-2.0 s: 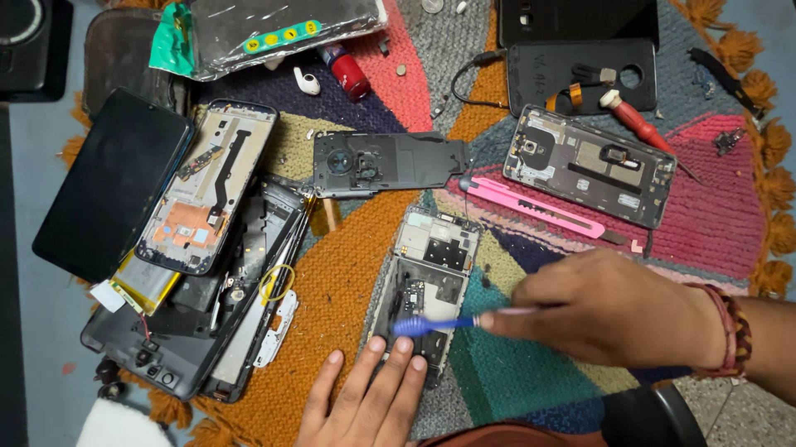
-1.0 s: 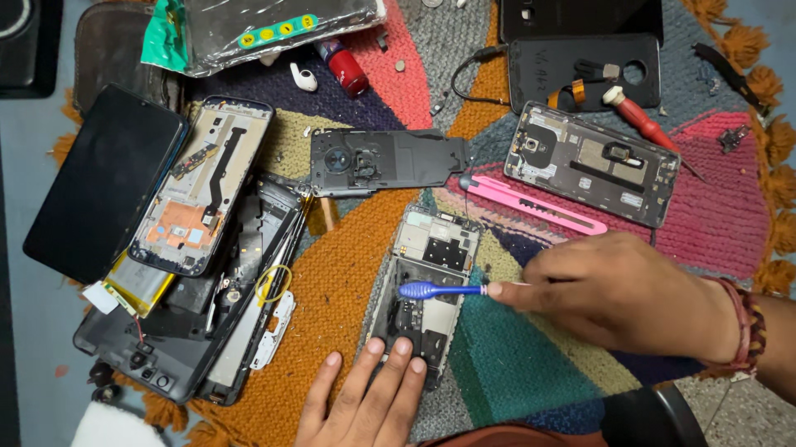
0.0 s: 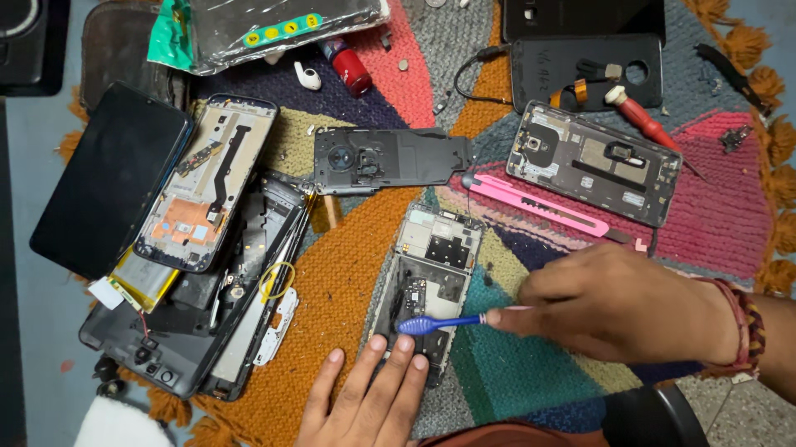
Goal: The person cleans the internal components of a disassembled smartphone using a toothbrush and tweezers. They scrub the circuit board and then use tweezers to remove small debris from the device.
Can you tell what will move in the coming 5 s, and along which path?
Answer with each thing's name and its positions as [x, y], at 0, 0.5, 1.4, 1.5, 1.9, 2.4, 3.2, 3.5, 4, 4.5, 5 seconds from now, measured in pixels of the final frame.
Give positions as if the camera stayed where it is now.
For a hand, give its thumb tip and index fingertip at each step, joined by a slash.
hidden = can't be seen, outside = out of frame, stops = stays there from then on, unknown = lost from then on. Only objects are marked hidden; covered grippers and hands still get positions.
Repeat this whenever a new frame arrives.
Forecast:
blue and pink toothbrush: [500, 317] [501, 296] [504, 312] [503, 301] [509, 297] [508, 288] [507, 291] [510, 283] [504, 303] stops
right hand: [525, 334]/[487, 325] [538, 318]/[496, 300] [543, 337]/[496, 319] [540, 331]/[496, 308] [541, 329]/[500, 311] [543, 319]/[506, 298] [530, 321]/[497, 299] [544, 316]/[506, 295] [535, 330]/[490, 311] [540, 333]/[501, 320] [541, 334]/[495, 316]

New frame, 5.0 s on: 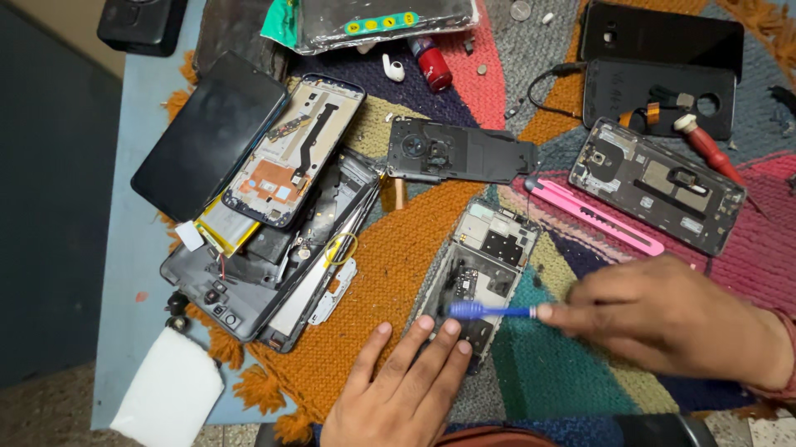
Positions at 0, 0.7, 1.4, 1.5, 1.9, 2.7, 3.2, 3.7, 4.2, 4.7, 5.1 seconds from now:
blue and pink toothbrush: [550, 312] [554, 290] [550, 308] [550, 303] [553, 295] [552, 288] [551, 300] [552, 313] [556, 291] [555, 314] [557, 289]
left hand: [446, 383]/[457, 347] [446, 384]/[457, 347] [446, 382]/[457, 346] [445, 384]/[456, 347] [446, 383]/[456, 348] [444, 385]/[455, 347] [443, 388]/[455, 344] [446, 409]/[460, 345] [443, 412]/[462, 344] stops
right hand: [587, 344]/[543, 317] [577, 328]/[539, 298] [581, 340]/[536, 312] [572, 337]/[531, 311] [573, 329]/[536, 303] [580, 322]/[544, 294] [576, 333]/[534, 304] [585, 337]/[544, 310] [573, 309]/[542, 288] [573, 331]/[536, 312] [574, 310]/[539, 288]

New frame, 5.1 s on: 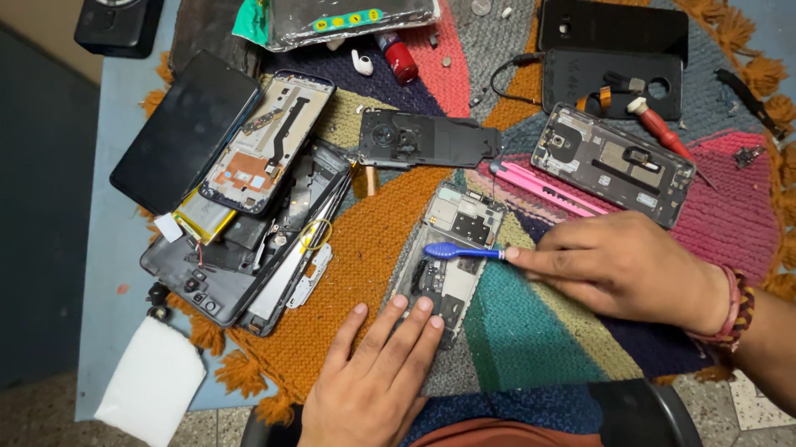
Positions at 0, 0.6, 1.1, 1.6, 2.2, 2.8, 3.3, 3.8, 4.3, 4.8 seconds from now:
blue and pink toothbrush: [519, 256] [521, 259] [524, 255] [561, 173] [578, 140] [583, 148] stops
pink utility knife: [556, 195] [556, 195] [556, 195] [556, 195] [556, 195] [599, 188] [612, 248] [588, 294] [573, 308] [558, 328]
left hand: [423, 394]/[434, 322] [424, 372]/[433, 321] [419, 369]/[435, 321] [419, 367]/[431, 321] [416, 370]/[431, 320] [419, 370]/[434, 321] [419, 368]/[435, 322] stops
right hand: [542, 282]/[508, 261] [548, 291]/[513, 268] [550, 293]/[516, 267] [570, 205]/[570, 165] [579, 194]/[587, 174] [599, 230]/[613, 210] [568, 258]/[561, 251] [516, 310]/[518, 293] [505, 320]/[500, 307] [483, 326]/[490, 325]

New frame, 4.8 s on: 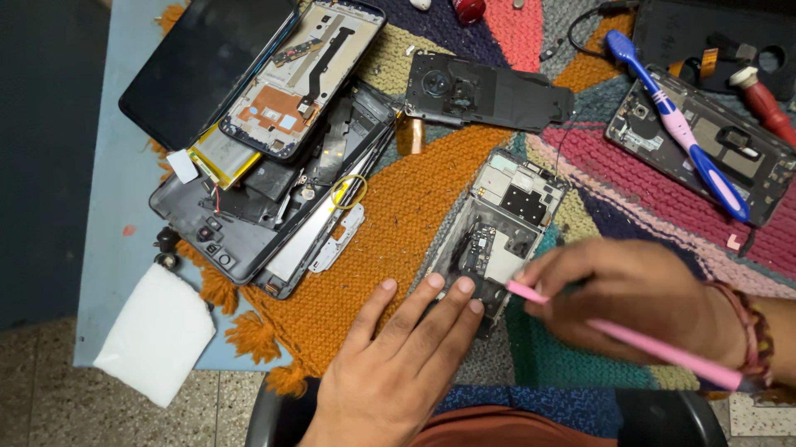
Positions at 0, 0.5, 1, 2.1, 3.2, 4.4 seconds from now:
pink utility knife: [632, 337] [588, 365] [637, 348] [671, 313] [658, 274] [647, 308]
small black circuit board: [479, 250] [479, 250] [479, 250] [492, 265] [492, 268] [488, 271]
left hand: [451, 354]/[471, 304] [449, 357]/[469, 307] [491, 404]/[475, 316] [475, 298]/[471, 269] [454, 298]/[466, 263] [446, 298]/[464, 266]
right hand: [537, 323]/[547, 323] [547, 347]/[542, 336] [547, 334]/[550, 322] [554, 303]/[558, 285] [562, 293]/[560, 282] [533, 300]/[539, 287]

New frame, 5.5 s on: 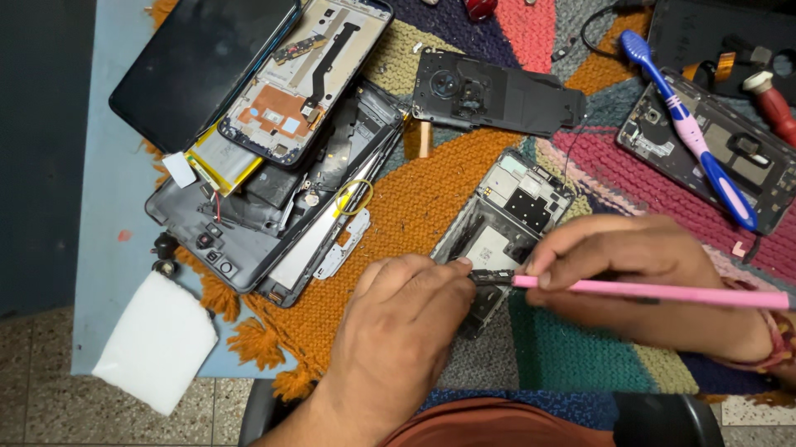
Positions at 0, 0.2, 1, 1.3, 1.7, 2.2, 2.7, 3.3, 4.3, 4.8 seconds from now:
pink utility knife: [657, 292] [648, 350] [669, 285] [671, 284] [672, 289] [668, 287] [665, 347] [658, 297] [649, 337] [623, 376]
left hand: [456, 309]/[469, 286] [457, 310]/[471, 283] [463, 300]/[475, 282] [466, 296]/[475, 283] [470, 293]/[474, 285] [464, 304]/[475, 282] [461, 310]/[475, 282] [463, 311]/[471, 289] [459, 310]/[468, 286] [455, 311]/[465, 288]
right hand: [548, 309]/[544, 293] [540, 318]/[533, 291] [573, 301]/[574, 285] [569, 302]/[574, 291] [572, 303]/[575, 293] [563, 304]/[577, 296] [551, 325]/[564, 319] [554, 309]/[548, 287] [526, 316]/[521, 290] [547, 346]/[530, 329]

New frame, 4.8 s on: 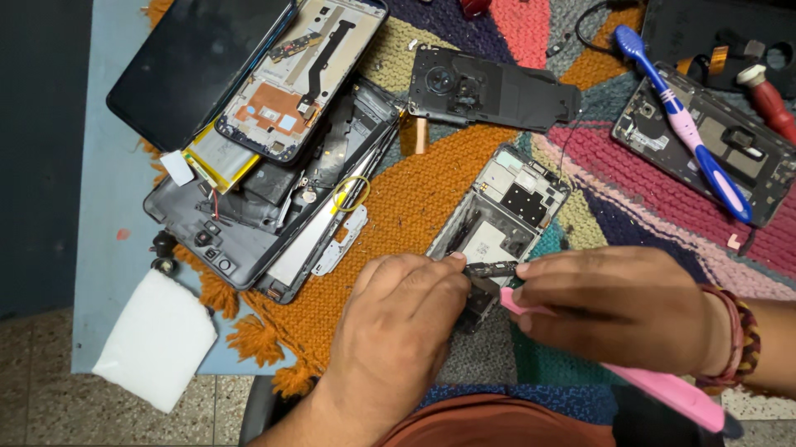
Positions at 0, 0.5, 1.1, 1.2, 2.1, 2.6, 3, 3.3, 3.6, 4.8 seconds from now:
pink utility knife: [619, 368] [634, 351] [689, 272] [685, 273] [681, 274] [680, 271] [679, 254] [677, 272] [676, 263] [636, 212]
small black circuit board: [489, 268] [488, 269] [494, 265] [494, 265] [494, 267] [495, 266] [495, 268] [495, 269] [494, 269] [467, 240]
left hand: [453, 305]/[463, 282] [456, 305]/[468, 280] [455, 302]/[470, 275] [455, 303]/[472, 275] [456, 300]/[472, 275] [458, 303]/[472, 275] [458, 304]/[471, 277] [456, 303]/[470, 275] [460, 305]/[471, 275] [472, 324]/[473, 297]
right hand: [544, 338]/[527, 322] [538, 324]/[533, 307] [569, 283]/[574, 273] [572, 290]/[573, 281] [571, 291]/[578, 285] [571, 287]/[578, 283] [566, 287]/[583, 284] [561, 296]/[572, 288] [557, 292]/[572, 287] [565, 245]/[548, 245]

